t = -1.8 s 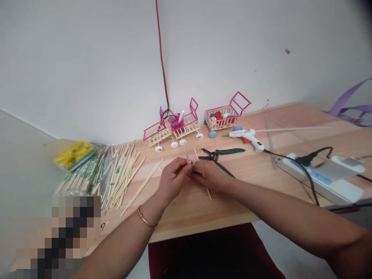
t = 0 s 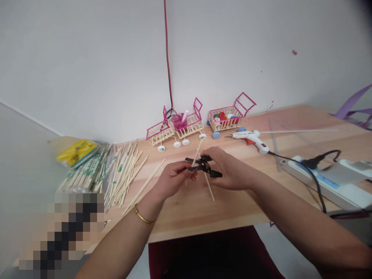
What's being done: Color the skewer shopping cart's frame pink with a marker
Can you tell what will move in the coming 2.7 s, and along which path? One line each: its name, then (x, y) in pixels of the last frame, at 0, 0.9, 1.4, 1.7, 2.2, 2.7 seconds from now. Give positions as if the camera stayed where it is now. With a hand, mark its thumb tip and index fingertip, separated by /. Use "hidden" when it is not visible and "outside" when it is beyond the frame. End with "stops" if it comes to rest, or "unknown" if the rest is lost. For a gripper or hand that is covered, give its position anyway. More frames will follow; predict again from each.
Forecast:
black cutting shears: (206, 167) (204, 173) (205, 174) (206, 177) (205, 172) (205, 173)
pair of wooden sticks: (195, 160) (200, 166) (201, 166) (203, 169) (201, 163) (201, 164)
right hand: (211, 178)/(200, 159) (207, 180)/(195, 164) (207, 179)/(194, 165) (208, 182)/(195, 171) stops

